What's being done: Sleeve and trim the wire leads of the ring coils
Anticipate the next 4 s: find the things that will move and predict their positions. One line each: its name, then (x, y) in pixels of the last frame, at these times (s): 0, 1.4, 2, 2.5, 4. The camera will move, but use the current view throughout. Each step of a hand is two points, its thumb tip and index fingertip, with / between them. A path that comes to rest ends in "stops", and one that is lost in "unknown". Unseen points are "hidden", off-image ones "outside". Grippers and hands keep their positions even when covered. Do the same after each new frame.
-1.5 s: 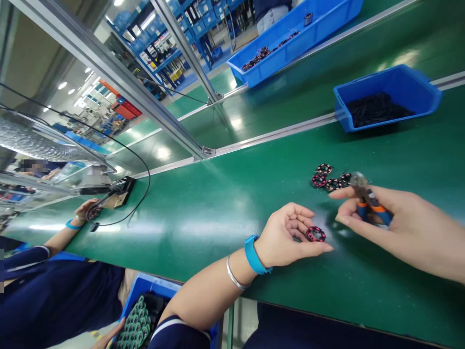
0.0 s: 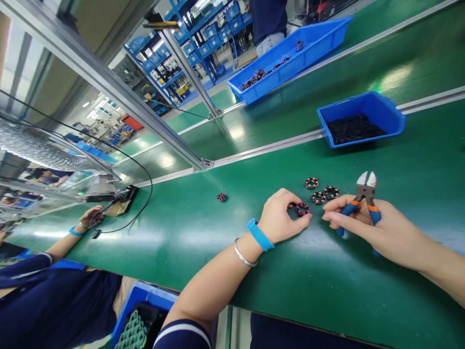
orange and blue cutting pliers: (363, 202) (414, 180) (396, 183) (335, 226) (332, 217)
red ring coil: (301, 208) (282, 215) (235, 198) stops
black and copper ring coil: (312, 182) (312, 182) (302, 196) (302, 231) (304, 240)
left hand: (312, 217)/(301, 208) (283, 223)/(281, 215) (297, 202)/(314, 192) (319, 237)/(303, 229) (333, 244)/(303, 241)
right hand: (329, 210)/(324, 215) (345, 184)/(364, 196) (339, 192)/(349, 199) (307, 238)/(314, 237) (302, 229)/(306, 230)

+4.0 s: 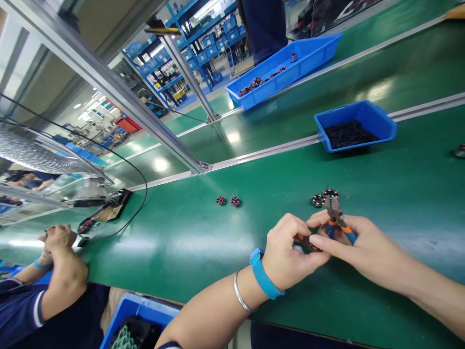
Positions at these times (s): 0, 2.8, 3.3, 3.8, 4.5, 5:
orange and blue cutting pliers: (336, 219) hidden hidden hidden (350, 251) (354, 243)
black and copper ring coil: (309, 242) (303, 251) (301, 250) (302, 251) (303, 252) (309, 253)
left hand: (336, 246)/(306, 244) (352, 283)/(315, 245) (353, 286)/(314, 247) (355, 291)/(316, 249) (355, 288)/(317, 247) (354, 296)/(312, 242)

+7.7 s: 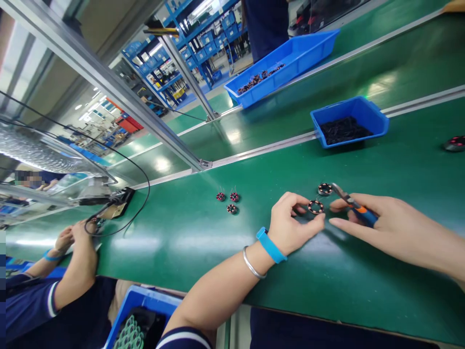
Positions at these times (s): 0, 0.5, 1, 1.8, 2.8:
orange and blue cutting pliers: (355, 206) (345, 210) (331, 224) (335, 226) (344, 211)
black and copper ring coil: (315, 207) (316, 225) (311, 247) (315, 251) (317, 231)
left hand: (326, 216)/(314, 209) (339, 244)/(326, 208) (301, 207)/(303, 215) (333, 245)/(296, 230) (298, 207)/(282, 218)
right hand: (325, 218)/(329, 215) (312, 233)/(313, 224) (307, 253)/(311, 249) (313, 258)/(315, 256) (313, 227)/(316, 230)

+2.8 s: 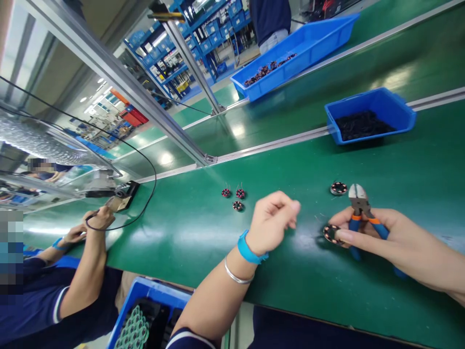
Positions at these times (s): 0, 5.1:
orange and blue cutting pliers: (363, 213) (377, 231)
black and copper ring coil: (332, 234) (283, 211)
left hand: (314, 208)/(293, 218) (289, 219)/(290, 211)
right hand: (330, 229)/(328, 232) (360, 236)/(371, 244)

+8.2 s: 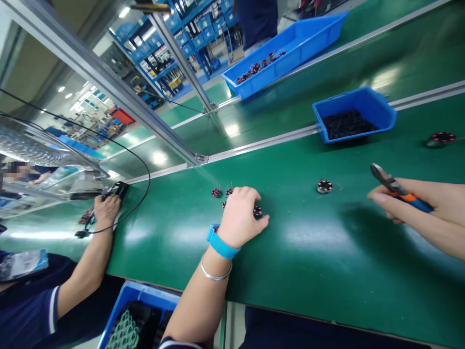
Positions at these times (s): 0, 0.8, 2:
orange and blue cutting pliers: hidden (347, 214) (371, 189)
black and copper ring coil: (256, 211) (234, 210) (234, 210)
black and copper ring coil: (324, 186) (319, 218) (323, 233)
left hand: (268, 213)/(267, 203) (353, 242)/(312, 215) (362, 259)/(315, 232)

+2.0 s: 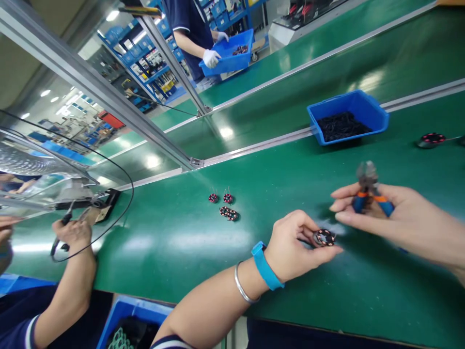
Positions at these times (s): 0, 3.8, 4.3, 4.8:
orange and blue cutting pliers: (370, 192) hidden (371, 248) (356, 233)
black and copper ring coil: (324, 238) (314, 245) stops
left hand: (365, 263)/(316, 237) (357, 288)/(335, 250) (355, 284)/(338, 251) (355, 277)/(330, 241)

